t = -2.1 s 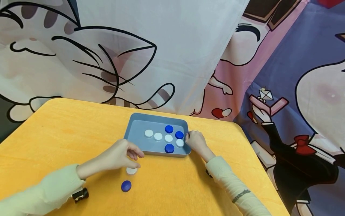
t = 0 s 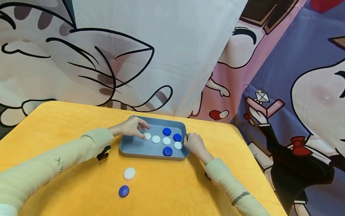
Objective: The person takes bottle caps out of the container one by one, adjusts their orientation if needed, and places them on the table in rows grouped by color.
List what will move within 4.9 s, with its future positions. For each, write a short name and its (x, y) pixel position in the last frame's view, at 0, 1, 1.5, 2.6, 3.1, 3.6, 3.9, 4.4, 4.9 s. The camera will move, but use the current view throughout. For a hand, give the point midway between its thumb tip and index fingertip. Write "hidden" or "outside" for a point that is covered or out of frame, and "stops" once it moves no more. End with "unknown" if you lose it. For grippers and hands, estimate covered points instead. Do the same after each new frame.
white bottle cap: (147, 136) (147, 136) (147, 136) (147, 133) (149, 139) (149, 148) (147, 154) (145, 166) (145, 171)
left hand: (147, 133) (147, 137) (147, 138) (147, 135) (149, 141) (149, 151) (147, 157) (145, 169) (146, 174)

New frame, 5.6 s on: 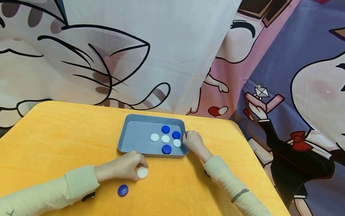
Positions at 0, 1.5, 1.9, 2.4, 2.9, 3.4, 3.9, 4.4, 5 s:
left hand: (143, 174) (145, 174) (148, 171) (151, 164) (158, 154) (163, 148) (163, 140) (168, 131) (168, 127)

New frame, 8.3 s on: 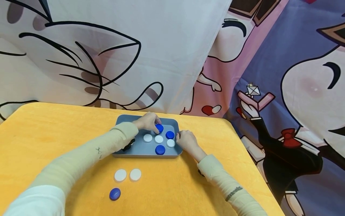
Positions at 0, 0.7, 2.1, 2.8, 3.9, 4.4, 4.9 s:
blue bottle cap: (160, 128) (158, 129) (153, 144) (148, 155) (137, 178) (131, 191) (131, 194)
left hand: (160, 129) (159, 130) (155, 146) (149, 157) (138, 181) (132, 195) (132, 198)

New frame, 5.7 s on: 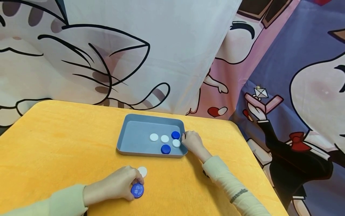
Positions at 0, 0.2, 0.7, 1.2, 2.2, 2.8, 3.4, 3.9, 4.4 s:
left hand: (137, 194) (137, 194) (139, 193) (145, 181) (156, 160) (159, 148) (160, 138) (159, 134) (159, 131)

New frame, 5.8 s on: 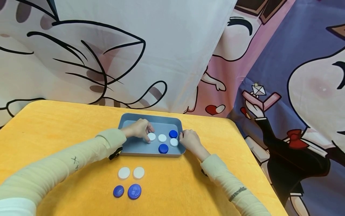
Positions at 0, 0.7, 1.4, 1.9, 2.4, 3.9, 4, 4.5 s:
white bottle cap: (151, 136) (151, 136) (153, 137) (153, 139) (153, 145) (154, 171) (154, 171) (153, 174)
left hand: (151, 138) (150, 138) (153, 139) (154, 141) (154, 148) (155, 173) (155, 174) (154, 177)

